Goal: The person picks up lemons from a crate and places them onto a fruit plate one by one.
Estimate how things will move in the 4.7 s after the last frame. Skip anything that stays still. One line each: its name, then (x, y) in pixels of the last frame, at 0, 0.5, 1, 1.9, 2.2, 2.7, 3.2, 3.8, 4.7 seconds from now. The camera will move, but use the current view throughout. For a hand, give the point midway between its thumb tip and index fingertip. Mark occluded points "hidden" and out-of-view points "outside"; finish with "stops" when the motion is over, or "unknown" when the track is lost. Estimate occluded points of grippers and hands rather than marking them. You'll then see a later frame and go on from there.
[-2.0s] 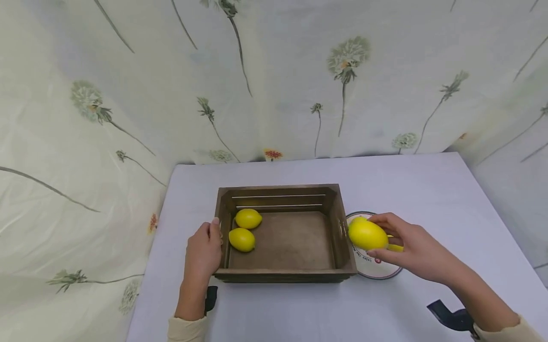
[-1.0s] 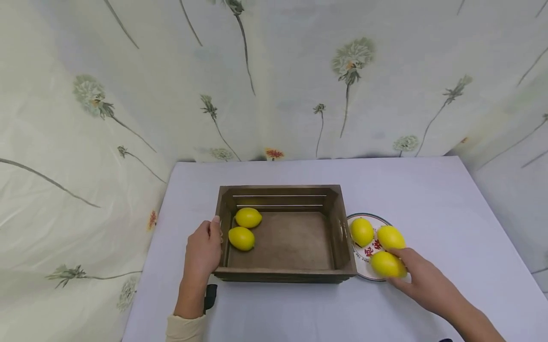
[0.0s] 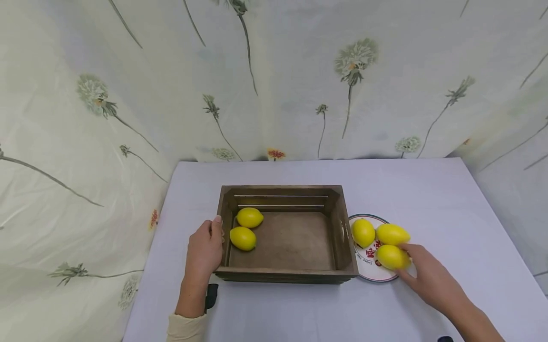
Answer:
right hand: (405, 258) (406, 260) (411, 258) (380, 232) (360, 227) (315, 213) (272, 224) (255, 232) (255, 244)

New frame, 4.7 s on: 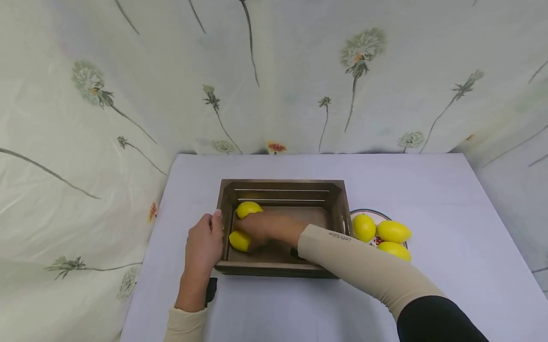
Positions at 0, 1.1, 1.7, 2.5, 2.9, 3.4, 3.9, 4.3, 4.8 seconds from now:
yellow lemon: (240, 240) (238, 238) (251, 234) (271, 239) (302, 237) (353, 244) (394, 241) (388, 255) (383, 267)
right hand: (255, 239) (250, 236) (262, 234) (278, 238) (311, 238) (357, 245) (393, 240) (390, 253) (386, 264)

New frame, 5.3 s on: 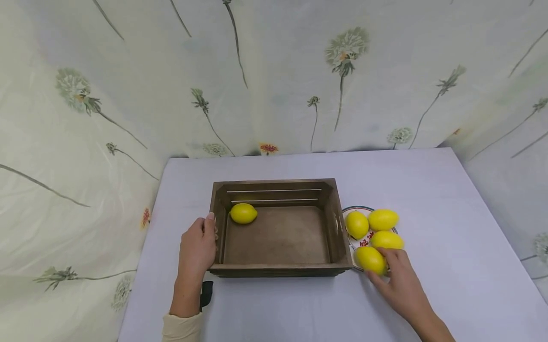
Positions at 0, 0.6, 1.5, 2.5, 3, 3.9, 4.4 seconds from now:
right hand: (378, 259) (388, 255) (395, 236) (316, 203) (265, 210) (252, 217) (252, 220)

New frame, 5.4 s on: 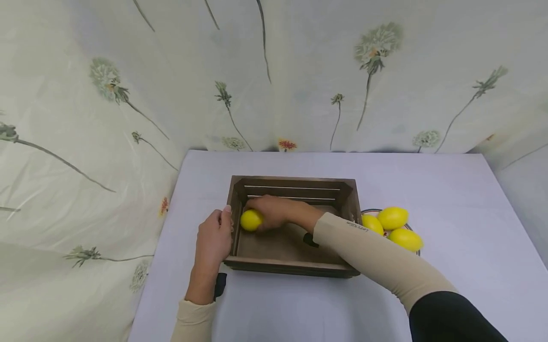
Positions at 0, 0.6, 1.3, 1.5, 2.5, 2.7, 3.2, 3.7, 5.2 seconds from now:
yellow lemon: (252, 219) (254, 220) (263, 226) (267, 228) (295, 246) (307, 247) (340, 245) (378, 243) (382, 265)
right hand: (263, 219) (264, 219) (274, 224) (278, 225) (306, 246) (316, 246) (346, 245) (385, 244) (387, 264)

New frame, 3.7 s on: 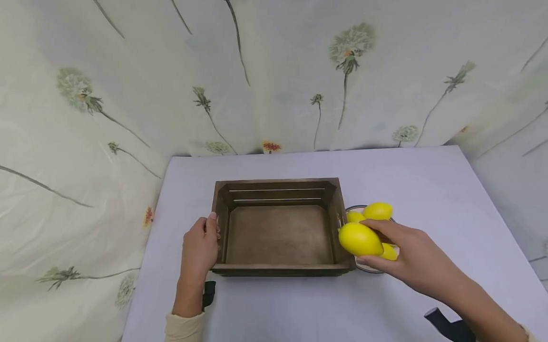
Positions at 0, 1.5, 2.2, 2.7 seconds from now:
yellow lemon: (360, 239) (368, 261) (364, 258) (362, 252)
right hand: (368, 240) (373, 259) stops

